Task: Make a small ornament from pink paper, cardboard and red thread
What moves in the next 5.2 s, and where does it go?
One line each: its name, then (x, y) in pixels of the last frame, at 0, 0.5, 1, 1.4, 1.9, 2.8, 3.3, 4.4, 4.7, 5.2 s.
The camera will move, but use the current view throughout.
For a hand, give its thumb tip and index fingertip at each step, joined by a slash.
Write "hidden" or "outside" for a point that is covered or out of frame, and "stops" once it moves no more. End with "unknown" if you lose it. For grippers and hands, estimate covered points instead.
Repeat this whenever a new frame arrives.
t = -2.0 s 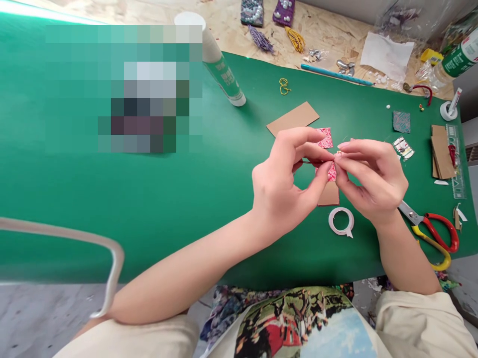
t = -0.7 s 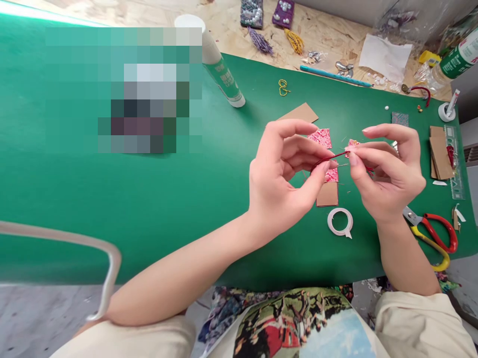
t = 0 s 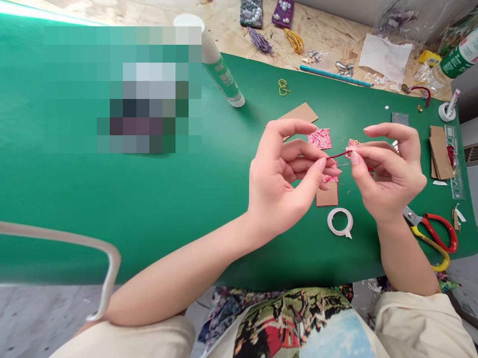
red thread with gold beads: (335, 156) (328, 163) (328, 166) (329, 167) (330, 165) (339, 166) stops
left hand: (336, 162)/(318, 137) (346, 174)/(328, 141) (340, 176)/(332, 140) (347, 178)/(324, 144) (350, 178)/(325, 145) (341, 171)/(325, 149) (349, 181)/(330, 153) (346, 177)/(327, 152) (345, 177)/(329, 149) (340, 172)/(330, 150)
right hand: (353, 154)/(347, 153) (343, 162)/(335, 160) (338, 168)/(331, 166) (341, 169)/(333, 167) (341, 167)/(331, 163) (345, 169)/(339, 162) (347, 167)/(336, 165) (347, 168)/(337, 164) (347, 164)/(335, 166) (356, 160)/(354, 162)

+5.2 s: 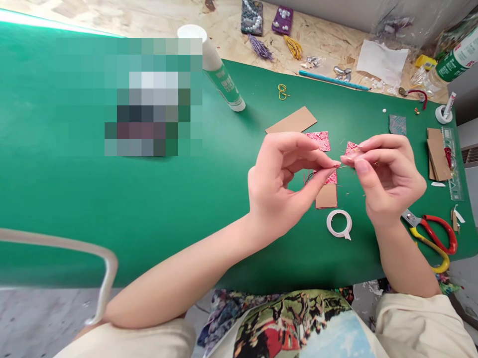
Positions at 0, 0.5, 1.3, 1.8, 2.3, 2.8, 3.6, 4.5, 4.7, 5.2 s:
left hand: (338, 175)/(327, 153) (333, 171)/(338, 169) (331, 166)/(335, 166) (330, 163)/(333, 164) (328, 161)/(333, 163) (330, 165)/(334, 168) (329, 165)/(334, 169) (330, 165)/(335, 171) (326, 163)/(332, 169) (324, 159)/(332, 165)
right hand: (353, 162)/(351, 164) (349, 159)/(354, 156) (342, 162)/(345, 161) (340, 160)/(343, 159) (346, 154)/(345, 156) (343, 156)/(339, 161) (340, 162)/(339, 165) (336, 165)/(330, 169) (338, 167)/(328, 170) (337, 167)/(327, 167)

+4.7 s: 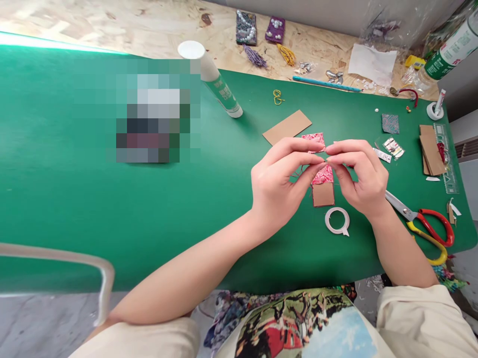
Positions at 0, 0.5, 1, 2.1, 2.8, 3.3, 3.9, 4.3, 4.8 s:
left hand: (320, 162)/(325, 168) (318, 158)/(325, 164) (327, 163)/(311, 153) (333, 161)/(305, 154) (335, 163)/(307, 154) (338, 165)/(309, 158) (329, 161)/(312, 158) (325, 163)/(308, 152) (334, 166)/(317, 152)
right hand: (331, 166)/(321, 168) (330, 166)/(319, 166) (331, 167)/(315, 157) (329, 160)/(333, 172) (324, 167)/(332, 176) (324, 167)/(330, 176) (321, 165)/(325, 167) (318, 167)/(326, 160) (330, 154)/(330, 158)

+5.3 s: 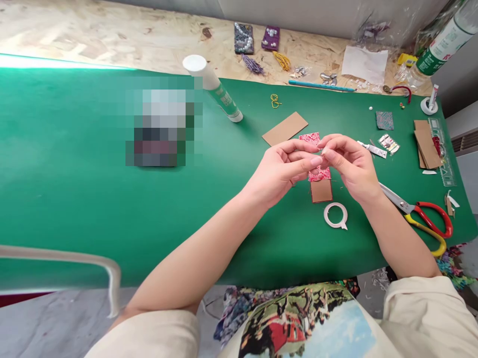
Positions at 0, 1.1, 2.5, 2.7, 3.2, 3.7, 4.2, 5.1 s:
red thread with gold beads: (321, 154) (326, 159) (325, 166) (324, 165) (323, 157) (325, 154) (322, 153) (317, 153)
left hand: (331, 161)/(316, 154) (334, 167)/(318, 162) (338, 181)/(322, 167) (336, 178)/(321, 165) (334, 166)/(318, 156) (332, 161)/(318, 152) (337, 166)/(317, 155) (335, 161)/(316, 150)
right hand: (323, 151)/(323, 156) (325, 152)/(325, 157) (320, 161)/(334, 175) (319, 160)/(333, 174) (321, 158)/(326, 160) (328, 145)/(330, 149) (323, 150)/(331, 147) (318, 155)/(322, 152)

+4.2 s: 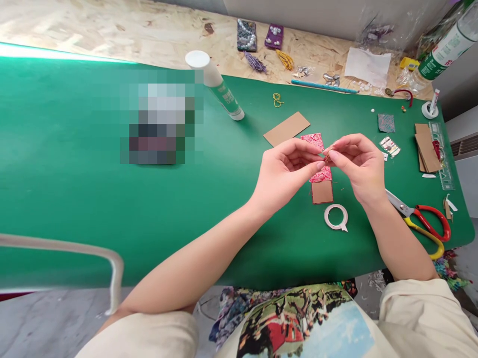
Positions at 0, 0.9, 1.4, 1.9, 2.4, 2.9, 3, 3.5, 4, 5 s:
red thread with gold beads: (326, 155) (321, 154) (323, 158) (329, 156) (334, 157) (342, 175) (345, 173) (374, 153) stops
cardboard strip partly covered in pink paper: (321, 183) (321, 183) (321, 183) (321, 183) (321, 183) (321, 183) (321, 183) (323, 183) (324, 189) (268, 179)
white tape roll: (336, 217) (336, 217) (336, 217) (336, 217) (336, 217) (336, 217) (336, 217) (336, 217) (336, 217) (361, 217)
left hand: (340, 168)/(320, 156) (338, 164)/(319, 152) (335, 163)/(316, 151) (338, 164)/(318, 158) (338, 169)/(327, 165) (342, 204)/(335, 190) (342, 210)/(335, 198) (312, 198)/(322, 167) (320, 203)/(328, 177) (349, 221)/(358, 205)
right hand: (327, 152)/(334, 149) (321, 156)/(325, 154) (326, 157)/(331, 149) (338, 144)/(343, 136) (344, 139)/(348, 130) (361, 129)/(364, 115) (366, 126)/(370, 111) (389, 125)/(393, 102) (377, 126)/(379, 108) (374, 132)/(377, 110)

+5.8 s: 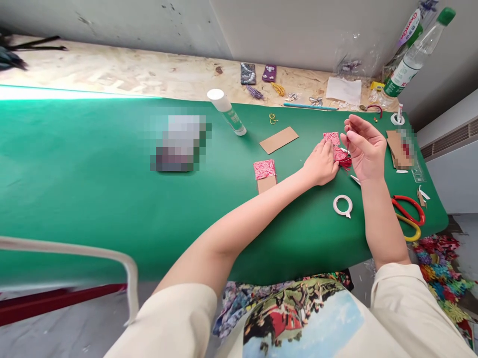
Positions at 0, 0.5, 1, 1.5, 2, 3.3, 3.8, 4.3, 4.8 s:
red thread with gold beads: (347, 149) (315, 168) (307, 168) (309, 182) (309, 179) (308, 174) (310, 173) (308, 175) (310, 178)
left hand: (339, 162)/(335, 145) (306, 157)/(308, 154) (327, 197)/(319, 195) (302, 189)/(295, 183) (301, 199)/(311, 178) (296, 186)/(298, 190) (301, 173)/(308, 163) (303, 183)/(301, 185) (304, 202)/(311, 202)
right hand: (346, 134)/(349, 118) (309, 157)/(313, 141) (310, 159)/(308, 150) (309, 156)/(304, 154) (310, 154)/(305, 153) (327, 176)/(326, 181) (321, 184)/(322, 187) (321, 181)/(321, 186) (317, 171)/(321, 170)

